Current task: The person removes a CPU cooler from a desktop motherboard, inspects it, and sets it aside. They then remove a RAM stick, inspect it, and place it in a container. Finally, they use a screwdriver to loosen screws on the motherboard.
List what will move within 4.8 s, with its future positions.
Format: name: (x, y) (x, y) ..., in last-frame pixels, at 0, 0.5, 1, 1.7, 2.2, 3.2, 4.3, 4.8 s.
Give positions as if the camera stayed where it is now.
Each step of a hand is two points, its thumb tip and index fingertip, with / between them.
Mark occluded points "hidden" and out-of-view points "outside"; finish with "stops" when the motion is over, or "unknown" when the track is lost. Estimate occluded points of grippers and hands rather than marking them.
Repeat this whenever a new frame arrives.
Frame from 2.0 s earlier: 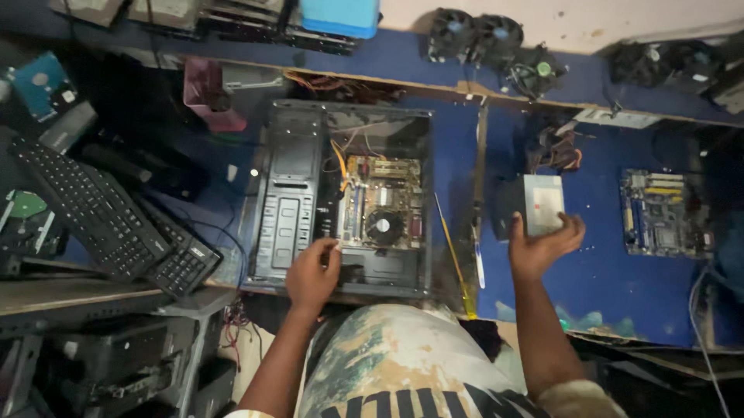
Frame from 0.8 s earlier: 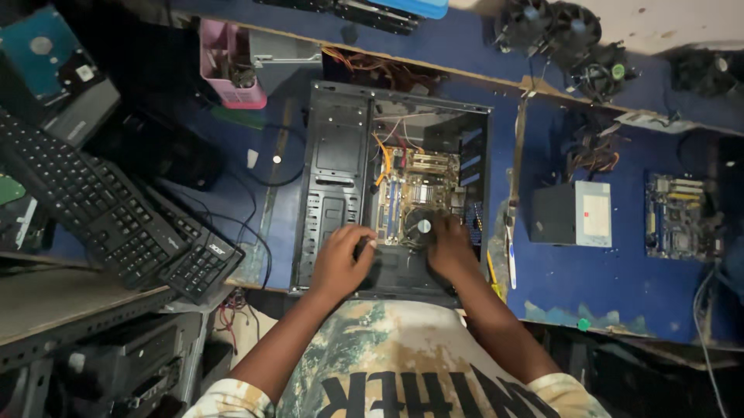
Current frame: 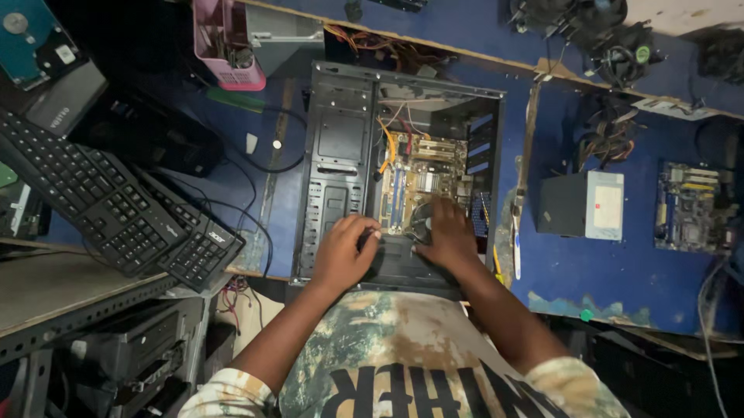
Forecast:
CPU cooler with black fan and aluminium heatsink: (429, 225) (425, 220) (425, 219) (421, 217) (419, 218) (420, 219) (416, 240) (414, 250)
right hand: (417, 249)/(433, 198) (420, 240)/(428, 198) (421, 238)/(425, 196) (417, 233)/(414, 196) (408, 239)/(410, 203) (422, 236)/(408, 202) (406, 249)/(426, 221) (406, 224)/(421, 224)

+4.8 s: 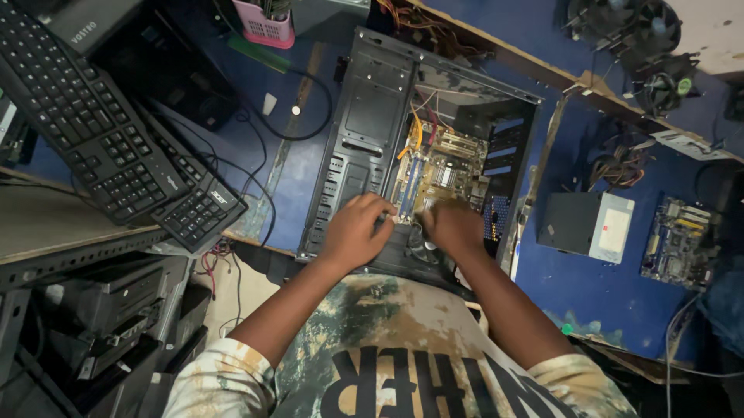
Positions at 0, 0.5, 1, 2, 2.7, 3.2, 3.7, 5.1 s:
right hand: (418, 217)/(433, 219) (419, 225)/(418, 223) (417, 224)/(422, 221) (415, 225)/(422, 224) (418, 220)/(419, 220) (418, 232)/(422, 226) (418, 230)/(419, 222) (417, 227)/(416, 220)

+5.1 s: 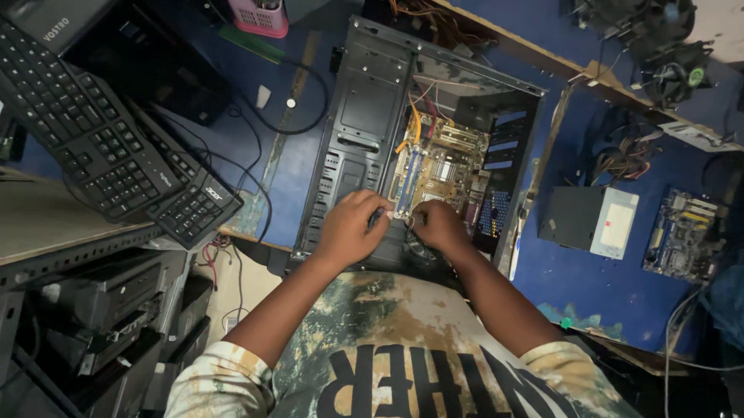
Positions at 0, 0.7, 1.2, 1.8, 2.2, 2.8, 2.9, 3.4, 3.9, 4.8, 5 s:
CPU cooler with black fan and aluminium heatsink: (424, 242) (424, 242) (427, 249) (427, 254) (428, 254) (433, 231) (444, 229) (527, 301) (600, 380) (626, 405) outside
left hand: (388, 214)/(387, 208) (388, 215)/(386, 210) (388, 215)/(386, 210) (387, 216)/(386, 209) (384, 215)/(383, 209) (385, 216)/(385, 209) (397, 224)/(398, 208) (506, 332)/(501, 237) (561, 392)/(546, 290) (590, 410)/(566, 320) outside/(577, 323)
right hand: (416, 220)/(416, 212) (414, 223)/(421, 217) (420, 228)/(420, 220) (410, 223)/(417, 232) (412, 224)/(419, 231) (442, 205)/(438, 209) (461, 196)/(455, 206) (625, 332)/(576, 288) (617, 405)/(662, 391) (636, 402)/(653, 372) outside/(684, 386)

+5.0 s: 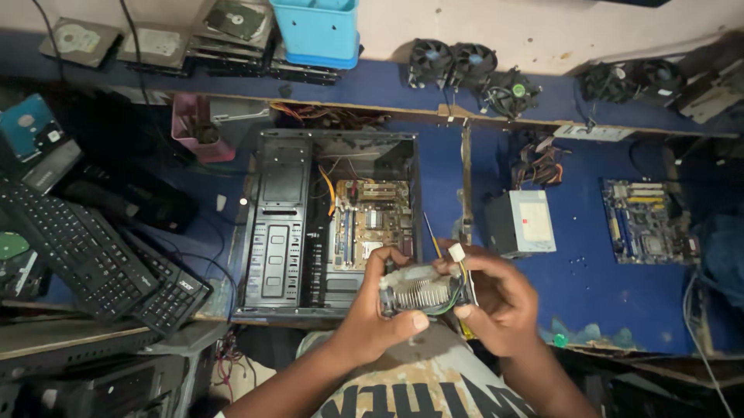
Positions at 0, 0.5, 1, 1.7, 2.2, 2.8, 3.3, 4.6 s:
left hand: (419, 317)/(405, 256) (434, 330)/(413, 252) (430, 307)/(416, 273) (434, 305)/(422, 278) stops
right hand: (458, 306)/(465, 260) (455, 320)/(459, 276) (453, 312)/(454, 270) (469, 316)/(463, 274) (462, 318)/(465, 277) (462, 310)/(461, 277) (474, 305)/(459, 273) (458, 315)/(455, 280)

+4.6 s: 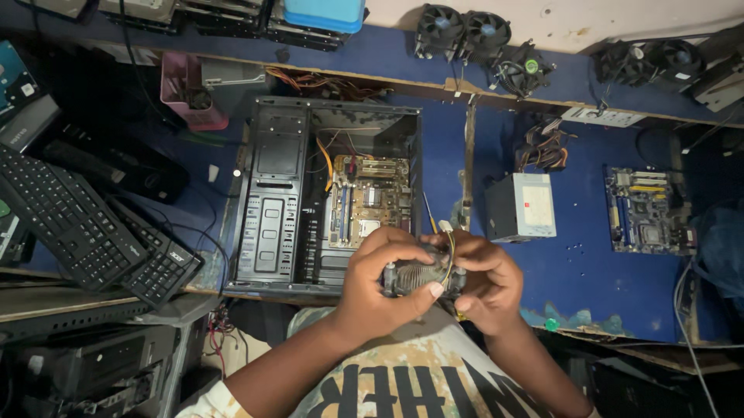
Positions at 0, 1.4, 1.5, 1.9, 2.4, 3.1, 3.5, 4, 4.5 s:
CPU cooler with black fan and aluminium heatsink: (422, 275) (425, 249) (419, 247) (381, 248) (357, 253) (337, 223) (341, 217) (332, 216) (343, 224)
left hand: (435, 289)/(426, 260) (384, 242)/(402, 214) (371, 242)/(396, 207) (333, 233)/(368, 201) (329, 269)/(343, 213) (335, 246)/(337, 203) (335, 241)/(333, 198) (320, 231)/(339, 199) (294, 204)/(337, 190)
right hand: (460, 301)/(459, 264) (448, 238)/(450, 212) (439, 237)/(442, 211) (403, 274)/(418, 235) (368, 263)/(380, 240) (345, 246)/(349, 246) (355, 238)/(358, 239) (331, 251)/(330, 232) (346, 248)/(352, 215)

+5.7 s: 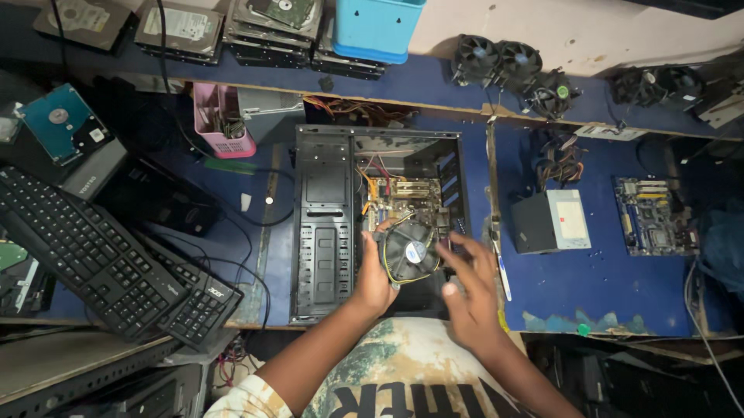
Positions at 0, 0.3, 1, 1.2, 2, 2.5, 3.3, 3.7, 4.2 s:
right hand: (451, 287)/(442, 258) (459, 286)/(447, 257) (435, 280)/(437, 245) (444, 285)/(444, 264) (466, 291)/(466, 286) (425, 284)/(449, 247) (423, 287)/(438, 245) (462, 293)/(457, 296) (432, 283)/(436, 249)

